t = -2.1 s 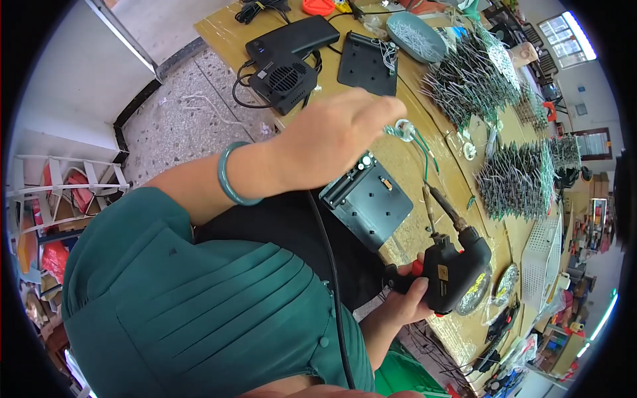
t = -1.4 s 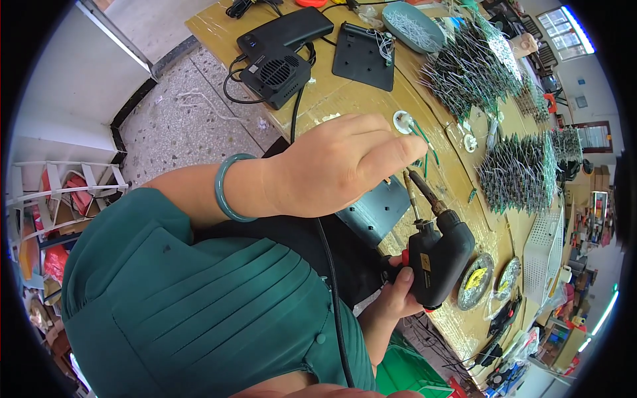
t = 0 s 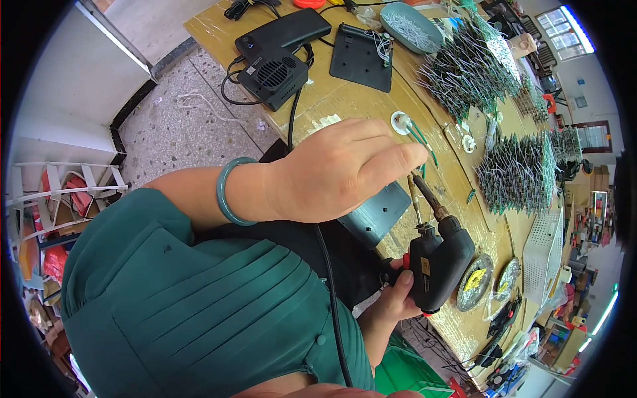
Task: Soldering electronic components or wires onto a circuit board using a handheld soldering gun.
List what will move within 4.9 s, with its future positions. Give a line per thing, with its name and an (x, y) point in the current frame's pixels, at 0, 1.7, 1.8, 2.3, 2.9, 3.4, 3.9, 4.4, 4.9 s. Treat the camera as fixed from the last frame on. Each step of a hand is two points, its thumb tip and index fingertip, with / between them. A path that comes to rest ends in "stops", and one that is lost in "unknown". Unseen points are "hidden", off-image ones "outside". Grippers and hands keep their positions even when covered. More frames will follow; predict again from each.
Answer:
black soldering gun with red trigger: (438, 261) (432, 264) (432, 264) (434, 264) (435, 264) (434, 263) (435, 263) (456, 280) (463, 283)
small green circuit board: hidden (421, 172) (421, 172) (422, 172) (423, 172) (422, 171) (422, 169) (385, 93) (380, 103)
right hand: (400, 271)/(437, 260) (400, 271)/(424, 259) (400, 270)/(423, 259) (400, 270)/(427, 262) (401, 271)/(431, 262) (399, 269)/(429, 260) (399, 270)/(428, 259) (420, 285)/(435, 268) (433, 289)/(442, 269)

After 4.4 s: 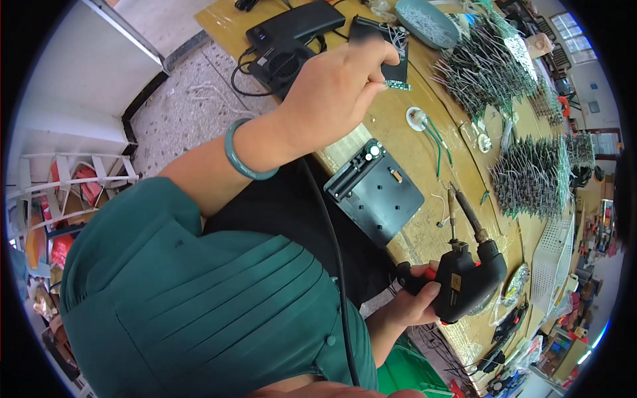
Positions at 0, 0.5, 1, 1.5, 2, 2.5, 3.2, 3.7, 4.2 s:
black soldering gun with red trigger: (466, 281) (473, 283) (477, 286) (472, 284) (461, 288) (451, 282) (444, 281) (446, 283) (450, 287)
small green circuit board: (397, 86) (392, 95) (434, 150) (431, 171) (428, 172) (430, 177) (437, 175) (437, 178) (431, 177)
left hand: (370, 98)/(383, 78) (372, 92)/(382, 71) (401, 149)/(430, 134) (406, 167)/(424, 140) (411, 167)/(415, 162) (410, 175)/(412, 167) (407, 172)/(434, 165) (408, 177)/(433, 168) (410, 178)/(414, 164)
right hand: (429, 285)/(446, 267) (443, 288)/(452, 268) (451, 291)/(452, 272) (447, 288)/(447, 271) (429, 294)/(446, 270) (417, 288)/(437, 264) (411, 284)/(444, 274) (413, 286)/(446, 272) (414, 289)/(437, 266)

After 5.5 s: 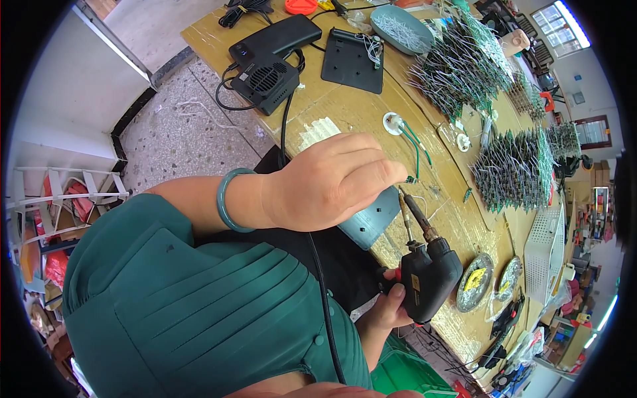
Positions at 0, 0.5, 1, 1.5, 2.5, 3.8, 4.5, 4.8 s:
small green circuit board: (409, 179) (405, 183) (408, 184) (409, 186) (386, 91) (396, 156) (398, 163) (403, 165)
left hand: (383, 180)/(401, 173) (383, 187)/(398, 165) (389, 185)/(391, 164) (390, 189)/(392, 166) (369, 105)/(369, 80) (369, 155)/(382, 146) (374, 164)/(388, 152) (374, 167)/(392, 160)
right hand: (395, 283)/(425, 273) (398, 286)/(427, 274) (395, 286)/(428, 275) (396, 285)/(426, 275) (400, 291)/(427, 270) (391, 285)/(421, 260) (389, 281)/(428, 263) (390, 280)/(426, 263)

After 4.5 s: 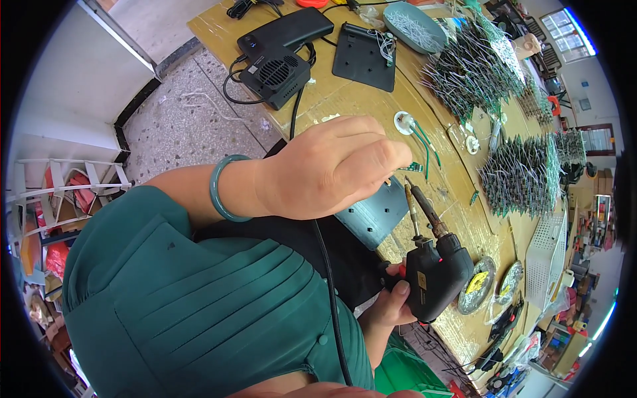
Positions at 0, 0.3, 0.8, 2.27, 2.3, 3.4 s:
black soldering gun with red trigger: (435, 277) (434, 277) (434, 275) (476, 313) stops
small green circuit board: (412, 167) (417, 170) (416, 171) (392, 183) (392, 183) (388, 179)
left hand: (386, 166)/(403, 155) (386, 169)/(407, 165) (383, 171)/(404, 168) (379, 175)/(382, 172) (380, 176)/(384, 173) (379, 176)/(392, 167)
right hand: (395, 283)/(433, 266) (396, 282)/(431, 266) (393, 280)/(434, 265) (474, 330)/(475, 332) (474, 323)/(477, 320) unknown

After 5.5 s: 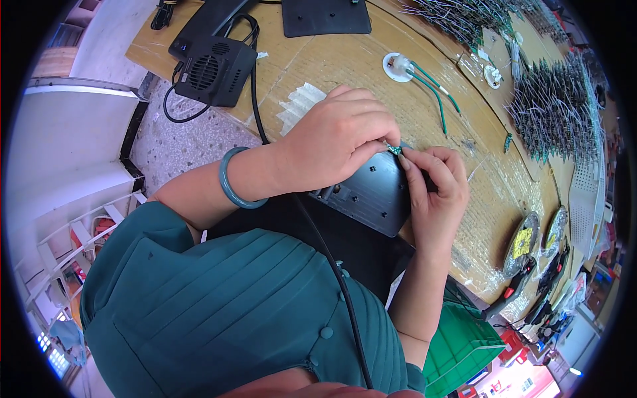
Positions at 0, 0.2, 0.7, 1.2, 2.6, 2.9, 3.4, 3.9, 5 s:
black soldering gun with red trigger: (518, 285) (518, 285) (518, 285) (518, 285) (518, 285) (518, 285) (518, 285) (519, 280) (475, 281)
small green circuit board: (394, 149) (394, 148) (394, 147) (394, 148) (416, 162) (411, 165) (416, 178) (402, 131) (415, 142)
left hand: (385, 147)/(388, 140) (382, 143)/(385, 137) (383, 139)/(387, 130) (382, 144)/(386, 138) (398, 151)/(400, 143) (395, 152)/(398, 147) (392, 170)/(401, 162) (380, 130)/(388, 118) (381, 145)/(391, 138)

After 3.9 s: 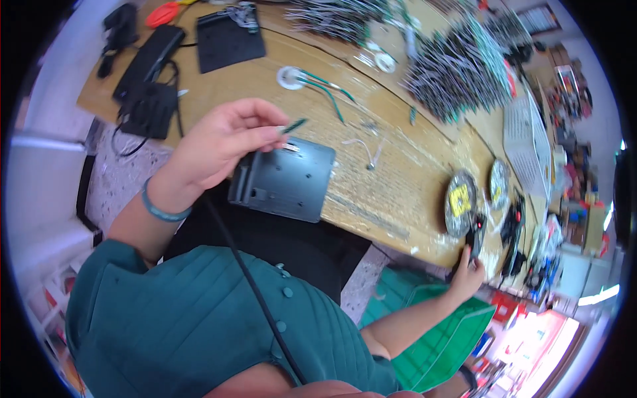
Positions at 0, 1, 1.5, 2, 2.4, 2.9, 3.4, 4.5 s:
black soldering gun with red trigger: (476, 239) (402, 236) (398, 214) (393, 212) (390, 214) (390, 214) (389, 213) (431, 220)
small green circuit board: (294, 126) (295, 128) (294, 134) (293, 136) (291, 139) (291, 138) (289, 137) (266, 95)
left hand: (274, 130)/(281, 120) (272, 139)/(275, 130) (272, 143)/(276, 129) (271, 146)/(274, 132) (272, 146)/(274, 133) (272, 146)/(274, 133) (271, 145)/(272, 132) (243, 96)/(242, 88)
right hand: (467, 250)/(478, 256) (370, 258)/(371, 238) (364, 242)/(402, 204) (361, 238)/(395, 211) (360, 243)/(374, 219) (358, 243)/(374, 218) (358, 241)/(375, 216) (393, 244)/(404, 214)

